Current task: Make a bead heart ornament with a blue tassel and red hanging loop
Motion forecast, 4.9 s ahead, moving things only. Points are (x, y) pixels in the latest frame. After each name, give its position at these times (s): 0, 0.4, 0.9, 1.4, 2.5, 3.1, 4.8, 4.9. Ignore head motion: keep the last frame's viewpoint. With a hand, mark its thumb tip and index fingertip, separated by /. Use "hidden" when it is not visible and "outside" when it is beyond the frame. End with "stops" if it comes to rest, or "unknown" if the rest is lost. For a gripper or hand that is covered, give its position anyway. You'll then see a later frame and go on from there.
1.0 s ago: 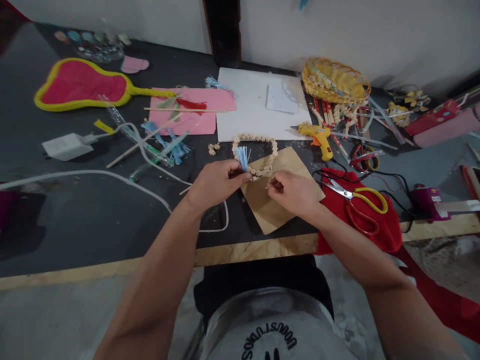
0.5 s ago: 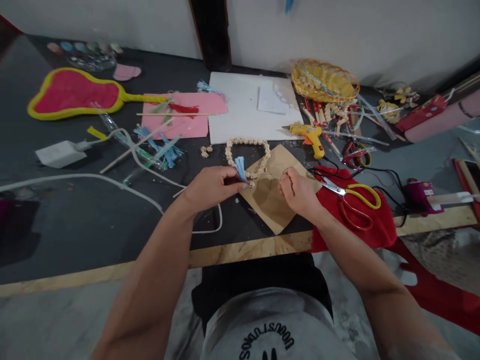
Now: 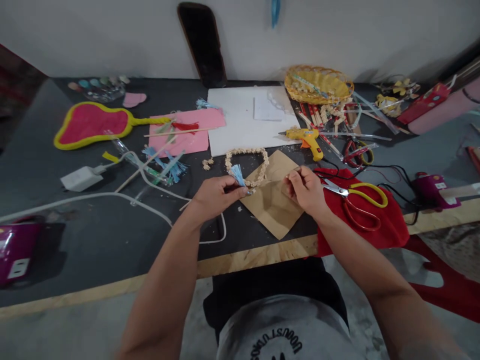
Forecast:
yellow hot glue gun: (307, 140) (307, 140) (307, 140) (307, 140) (307, 140) (307, 140) (308, 133) (314, 126)
left hand: (247, 189)/(239, 196) (249, 189)/(243, 193) (252, 186)/(246, 190) (250, 181)/(244, 186) (249, 175)/(244, 181) (245, 180)/(240, 183) (287, 197)/(289, 200) (286, 198)/(288, 200)
right hand: (290, 170)/(291, 182) (295, 168)/(299, 177) (299, 171)/(299, 179) (301, 169)/(303, 187) (293, 177)/(298, 185) (294, 181)/(297, 188) (309, 141)/(312, 143) (316, 136)/(317, 139)

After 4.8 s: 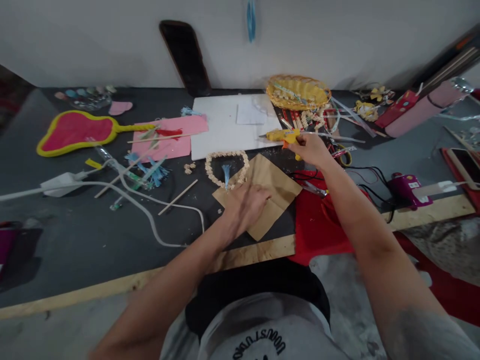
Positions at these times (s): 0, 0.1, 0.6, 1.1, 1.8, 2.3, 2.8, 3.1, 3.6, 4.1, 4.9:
yellow hot glue gun: (287, 138) (291, 131) (323, 157) (291, 205) (288, 208) (288, 209) (309, 165) (309, 154) stops
small cream bead: (269, 198) (270, 198) (271, 203) (230, 206) (228, 209) (228, 212) (215, 217) (210, 208) (211, 206) (206, 202) (220, 187)
left hand: (266, 199)/(269, 203) (266, 201)/(269, 203) (272, 205)/(276, 208) (240, 207)/(238, 205) (242, 208)/(239, 210) (243, 210)/(240, 211) (224, 217)/(224, 217) (217, 207)/(218, 207) (220, 209)/(222, 209) (218, 207)/(220, 208) (227, 196)/(231, 199)
right hand: (288, 145)/(292, 148) (294, 140)/(296, 143) (312, 172)/(307, 173) (294, 215)/(285, 223) (291, 220)/(286, 228) (290, 221)/(284, 227) (308, 165)/(302, 169) (317, 155)/(315, 161) (235, 176)/(229, 181) (232, 180)/(233, 184) (247, 185)/(248, 186)

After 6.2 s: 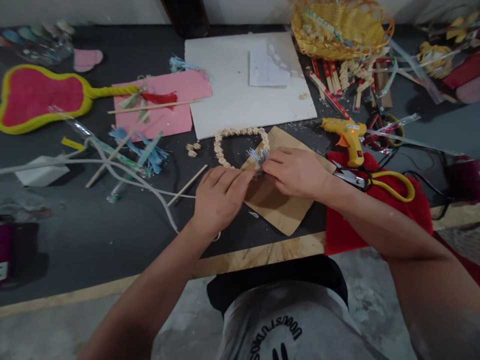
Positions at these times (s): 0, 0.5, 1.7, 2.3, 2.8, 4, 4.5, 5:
yellow hot glue gun: (347, 134) (347, 134) (347, 134) (347, 134) (347, 134) (348, 133) (358, 124) (359, 177)
small cream bead: hidden hidden hidden hidden hidden (271, 161) (254, 200) (285, 199)
left hand: (244, 182)/(254, 172) (246, 180)/(249, 178) (239, 207)/(243, 202) (251, 202)/(257, 195) (251, 193)/(264, 191) (269, 166)/(267, 162) (260, 206)/(252, 193) (289, 207)/(280, 192)
right hand: (267, 173)/(264, 173) (267, 172)/(266, 173) (267, 213)/(273, 208) (271, 197)/(269, 192) (290, 176)/(285, 170) (352, 146)/(358, 135) (353, 140)/(356, 138) (346, 203)/(347, 182)

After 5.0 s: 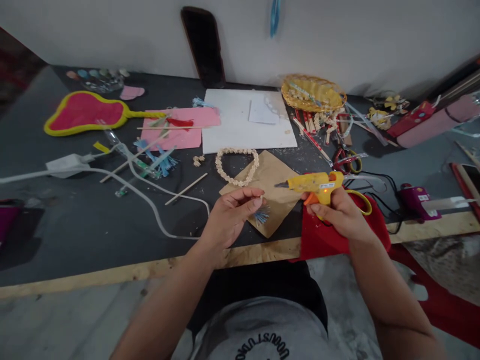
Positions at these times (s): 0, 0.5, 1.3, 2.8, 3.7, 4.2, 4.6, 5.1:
yellow hot glue gun: (317, 185) (307, 197) (305, 199) hidden (309, 144) stops
small cream bead: (263, 197) (261, 199) (259, 199) (228, 215) (223, 206) (234, 201) (240, 194) (227, 205)
left hand: (265, 201)/(261, 193) (266, 204)/(258, 194) (265, 204)/(257, 197) (231, 219)/(224, 211) (224, 208)/(222, 203) (231, 203)/(234, 200) (235, 199)/(240, 197) (227, 206)/(224, 201)
right hand: (310, 205)/(312, 191) (306, 216)/(306, 198) (303, 217)/(302, 210) unknown

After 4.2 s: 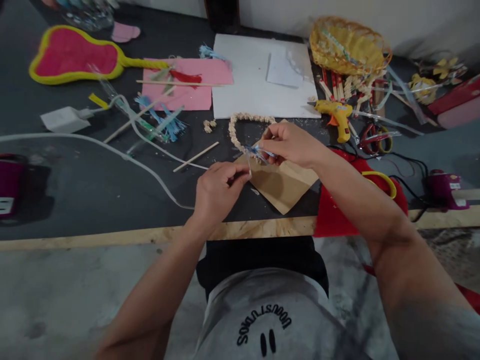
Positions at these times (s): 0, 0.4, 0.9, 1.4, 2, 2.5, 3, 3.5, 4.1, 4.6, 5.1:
bead heart ornament with blue tassel: (251, 137) (254, 137) (254, 138) (254, 138) (254, 138) (254, 138) (254, 139) (253, 137) (256, 135) (260, 133) (263, 132)
small cream bead: (250, 173) (255, 166) (245, 176) (268, 187) (275, 189) (277, 192) (319, 196) (297, 183) (264, 165) hidden hidden
left hand: (247, 174)/(249, 172) (250, 171)/(256, 169) (245, 177)/(241, 171) (272, 190)/(266, 187) (276, 196)/(274, 191) (279, 196)/(277, 194) (244, 170)/(258, 168) (256, 163)/(259, 164) (256, 149)/(255, 150) (268, 151)/(259, 153) (269, 152)/(264, 151)
right hand: (259, 148)/(265, 149) (255, 147)/(266, 148) (270, 191)/(275, 190) (277, 194)/(275, 198) (278, 193)/(277, 193) (279, 194)/(279, 194) (318, 196)/(320, 195) (299, 184)/(298, 184) (263, 167)/(265, 168) stops

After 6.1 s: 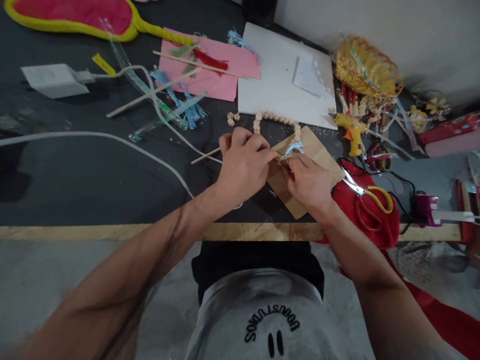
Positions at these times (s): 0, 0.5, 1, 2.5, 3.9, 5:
bead heart ornament with blue tassel: (277, 136) (277, 135) (278, 135) (282, 138) (288, 138) (282, 139)
left hand: (267, 159)/(275, 163) (269, 161)/(280, 163) (270, 158)/(279, 162) (271, 162)/(277, 161) (273, 156)/(277, 158) (265, 182)/(278, 177)
right hand: (283, 165)/(286, 169) (286, 164)/(288, 167) (289, 163)/(288, 166) (292, 174)/(288, 169) (301, 201)/(295, 201) (290, 171)/(287, 172)

